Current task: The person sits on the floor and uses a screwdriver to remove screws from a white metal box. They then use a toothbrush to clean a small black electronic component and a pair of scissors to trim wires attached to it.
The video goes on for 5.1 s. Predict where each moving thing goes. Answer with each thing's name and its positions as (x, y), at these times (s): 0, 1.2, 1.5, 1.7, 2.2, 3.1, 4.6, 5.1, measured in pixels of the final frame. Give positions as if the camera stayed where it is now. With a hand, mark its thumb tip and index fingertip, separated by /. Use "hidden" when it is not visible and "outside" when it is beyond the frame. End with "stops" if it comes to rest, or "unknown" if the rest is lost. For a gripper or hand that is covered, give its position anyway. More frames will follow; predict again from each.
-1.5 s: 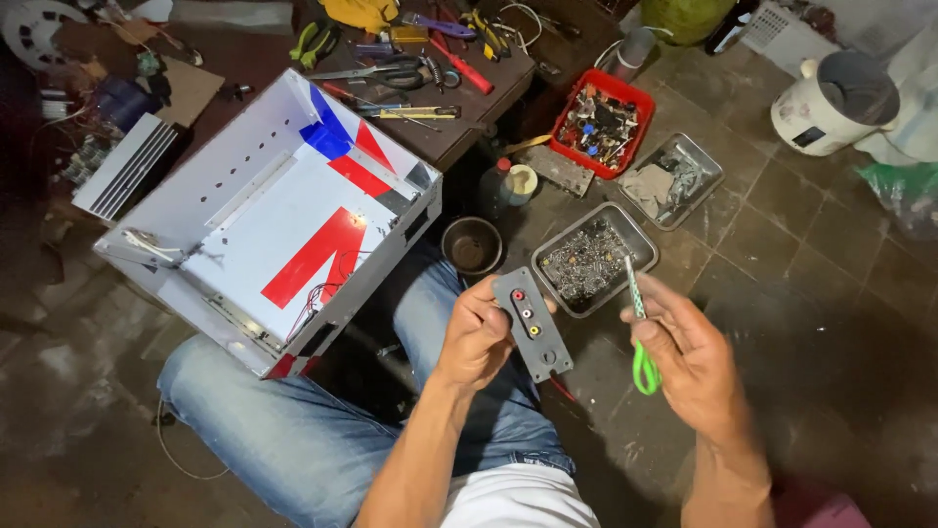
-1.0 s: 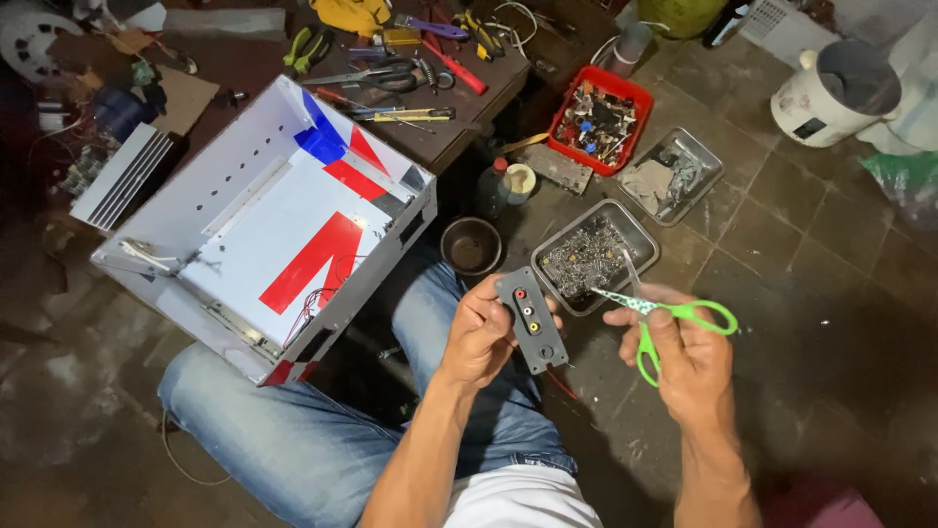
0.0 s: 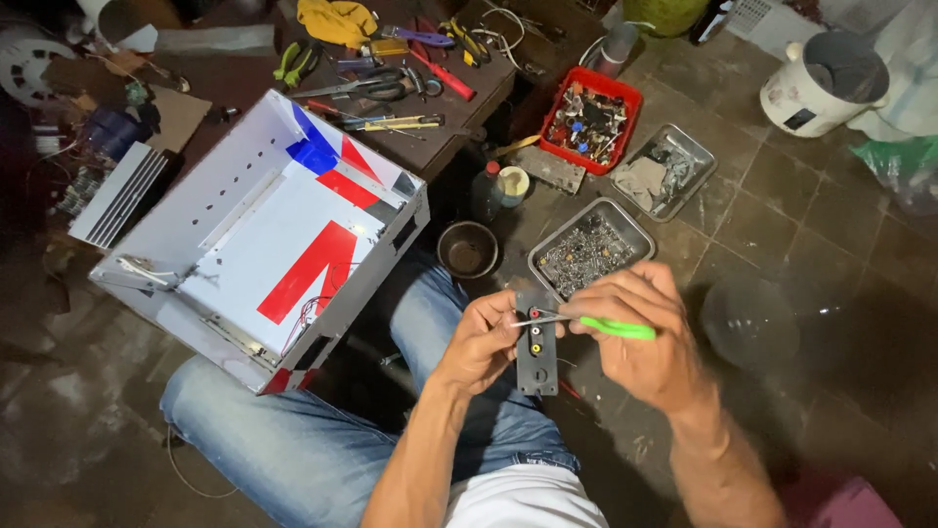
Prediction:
green-handled scissors: (586, 321) (602, 302) (592, 297) (604, 285) (618, 314) (615, 312) (580, 337) (558, 354)
left hand: (520, 310)/(544, 312) (517, 290)/(538, 312) (507, 296)/(548, 287) (544, 323)/(573, 317) (517, 310)/(551, 293) (525, 324)/(557, 330) (507, 316)/(548, 299) (522, 320)/(548, 319)
right hand: (570, 314)/(568, 314) (584, 309)/(578, 307) (580, 303)/(577, 299) (596, 294)/(599, 297) (598, 313)/(595, 313) (596, 320)/(583, 318) (568, 336)/(559, 335) (548, 359)/(545, 360)

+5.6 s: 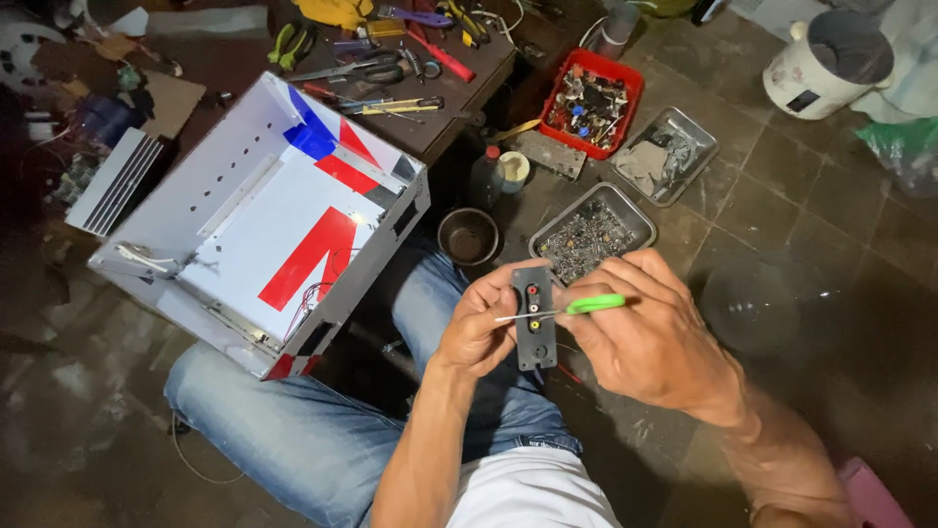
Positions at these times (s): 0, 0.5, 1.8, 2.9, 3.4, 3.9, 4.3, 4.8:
green-handled scissors: (569, 309) (587, 289) (568, 297) (559, 297) (553, 302) (551, 290) (590, 282) (565, 269)
black RCA socket panel: (533, 317) (530, 312) (522, 330) (524, 332) (522, 331) (522, 331) (525, 307) (492, 268)
left hand: (513, 287)/(545, 264) (501, 292)/(533, 256) (518, 288)/(546, 295) (518, 290)/(522, 319) (511, 286)/(520, 317) (522, 288)/(537, 317) (510, 279)/(529, 254) (490, 249)/(477, 256)
right hand: (559, 314)/(561, 312) (566, 303)/(565, 296) (555, 297)/(557, 302) (548, 304)/(561, 324) (546, 309)/(560, 323) (543, 298)/(557, 300) (573, 289)/(577, 291) (530, 280)/(534, 274)

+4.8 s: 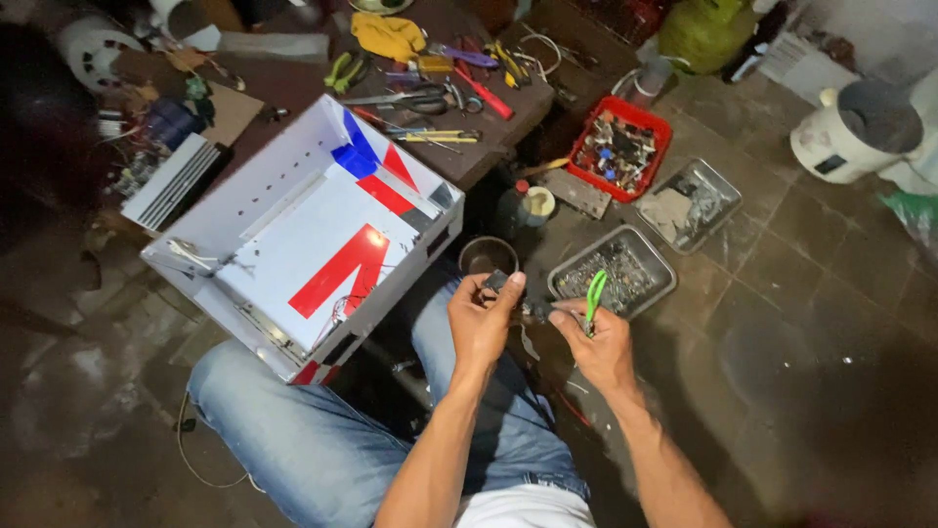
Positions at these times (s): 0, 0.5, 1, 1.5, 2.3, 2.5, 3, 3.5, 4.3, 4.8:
green-handled scissors: (591, 307) (534, 195) (522, 203) (572, 360) (627, 350) (604, 348) (708, 349) (713, 403) (690, 342) (681, 342)
black RCA socket panel: (517, 298) (496, 183) (492, 187) (520, 280) (537, 329) (540, 336) (548, 344) (555, 360) (559, 357) (564, 350)
left hand: (518, 279)/(504, 285) (487, 299)/(484, 295) (473, 301)/(480, 306) (522, 295)/(519, 261) (533, 353)/(544, 297) (537, 359)/(552, 306) (535, 369)/(555, 312) (538, 381)/(565, 324) (539, 375)/(560, 324) (545, 366)/(564, 301)
right hand: (554, 314)/(559, 308) (508, 188)/(514, 197) (497, 196)/(514, 203) (557, 312)/(558, 304) (587, 345)/(582, 330) (576, 348)/(568, 335) (650, 354)/(648, 344) (639, 399)/(639, 384) (637, 360)/(632, 336) (608, 361)/(607, 353)

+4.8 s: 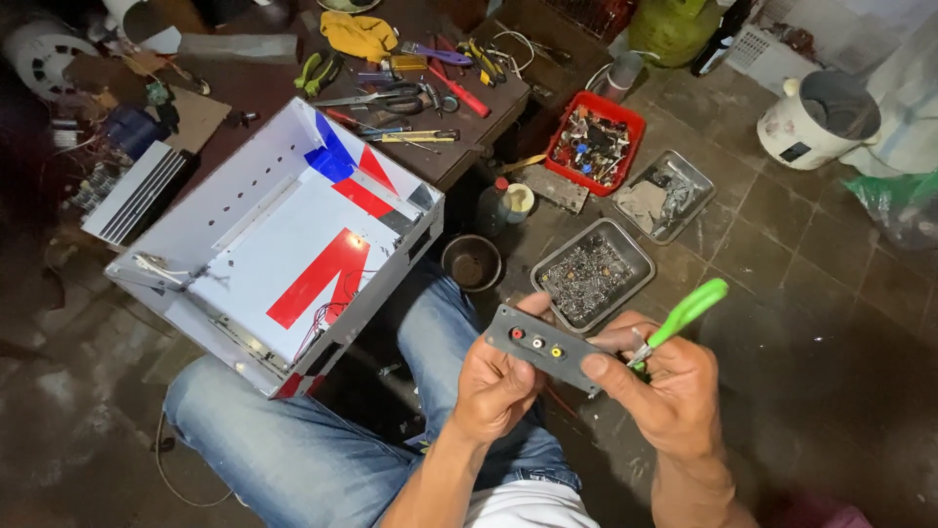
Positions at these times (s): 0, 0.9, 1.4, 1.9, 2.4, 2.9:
green-handled scissors: (660, 336) (677, 339) (644, 319) (632, 328) (617, 326) (623, 310)
black RCA socket panel: (547, 349) (540, 337) (556, 341) (548, 343) (538, 340) (534, 333)
left hand: (528, 366)/(544, 299) (525, 351)/(551, 305) (549, 355)/(555, 301) (553, 363)/(556, 318) (537, 356)/(546, 320) (545, 347)/(543, 309)
right hand: (590, 358)/(589, 350) (613, 350)/(612, 332) (600, 333)/(598, 327) (586, 336)/(592, 344) (569, 332)/(578, 339) (588, 322)/(580, 314)

